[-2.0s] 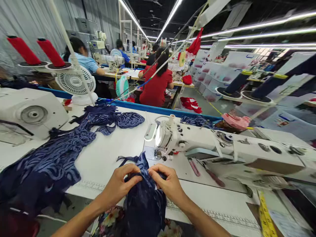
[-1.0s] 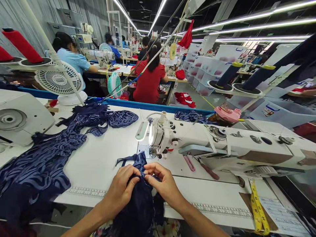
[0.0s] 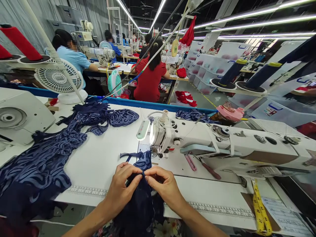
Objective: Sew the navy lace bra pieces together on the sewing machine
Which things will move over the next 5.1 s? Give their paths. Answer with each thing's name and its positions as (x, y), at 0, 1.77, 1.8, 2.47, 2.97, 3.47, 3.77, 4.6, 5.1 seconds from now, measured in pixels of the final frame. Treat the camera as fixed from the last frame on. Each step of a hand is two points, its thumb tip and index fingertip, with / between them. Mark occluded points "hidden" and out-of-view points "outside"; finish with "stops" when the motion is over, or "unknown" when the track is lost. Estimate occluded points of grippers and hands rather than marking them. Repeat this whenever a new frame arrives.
navy lace bra piece: (141, 192) (88, 125) (88, 125) (120, 154) (125, 146) stops
left hand: (140, 174)/(141, 176) (98, 150)/(100, 145) (100, 157)/(102, 153) (134, 173)/(141, 177) (142, 159)/(148, 161) (147, 155)/(151, 158) (142, 157)/(151, 158) stops
right hand: (146, 177)/(143, 176) (115, 142)/(110, 139) (117, 145)/(111, 141) (149, 164)/(143, 163) (166, 161)/(158, 163) (168, 162)/(162, 167) (167, 161)/(162, 167) (158, 162)/(151, 156) (156, 157)/(152, 155)

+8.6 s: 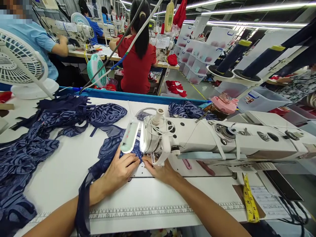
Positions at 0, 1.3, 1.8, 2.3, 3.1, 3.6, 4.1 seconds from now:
right hand: (147, 160)/(143, 160) (148, 158)/(146, 163) (149, 163)/(144, 163) (151, 164)/(144, 165) (158, 155)/(159, 160) unknown

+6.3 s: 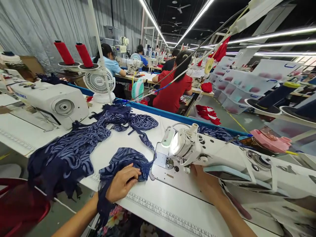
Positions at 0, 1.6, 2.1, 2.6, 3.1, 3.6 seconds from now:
navy lace bra piece: (121, 166) (133, 167) (126, 168) stops
red and yellow handled scissors: hidden hidden hidden (198, 176) (175, 207) (173, 202)
left hand: (136, 179)/(137, 182) (157, 181)/(156, 180) (149, 179)/(150, 182) (147, 175)/(150, 179) (148, 177)/(151, 180) (147, 178)/(150, 182)

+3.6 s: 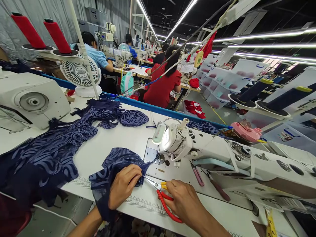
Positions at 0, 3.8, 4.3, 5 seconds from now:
navy lace bra piece: (116, 169) (107, 172) (102, 176) (112, 212)
red and yellow handled scissors: (164, 196) hidden hidden (191, 170)
left hand: (138, 176)/(141, 179) (127, 176)/(129, 174) (124, 183)/(123, 182) (116, 186)/(116, 186)

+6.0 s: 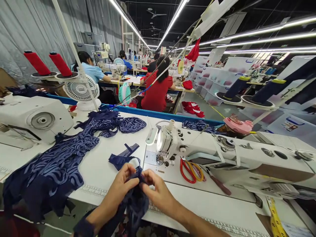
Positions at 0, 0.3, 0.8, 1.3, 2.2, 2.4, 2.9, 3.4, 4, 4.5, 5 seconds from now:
navy lace bra piece: (134, 194) (148, 193) (153, 195) (150, 193) (124, 195) (125, 195) (127, 193) (125, 195) (129, 202) (129, 203) (130, 205)
left hand: (139, 177)/(137, 173) (142, 178)/(141, 185) (145, 183)/(146, 183) (142, 179)/(142, 177) (117, 193)/(124, 191) (118, 194)/(124, 193) (118, 186)/(124, 185) (120, 178)/(118, 176) (123, 180)/(123, 189) (122, 178)/(124, 176) (125, 176)/(126, 179)
right hand: (142, 184)/(142, 182) (153, 183)/(149, 184) (147, 184)/(147, 187) (148, 188)/(147, 189) (135, 185)/(132, 187) (135, 187)/(129, 188) (135, 188)/(136, 192) (126, 176)/(126, 180) (131, 178)/(127, 180) (131, 177)/(132, 180) (142, 176)/(135, 180)

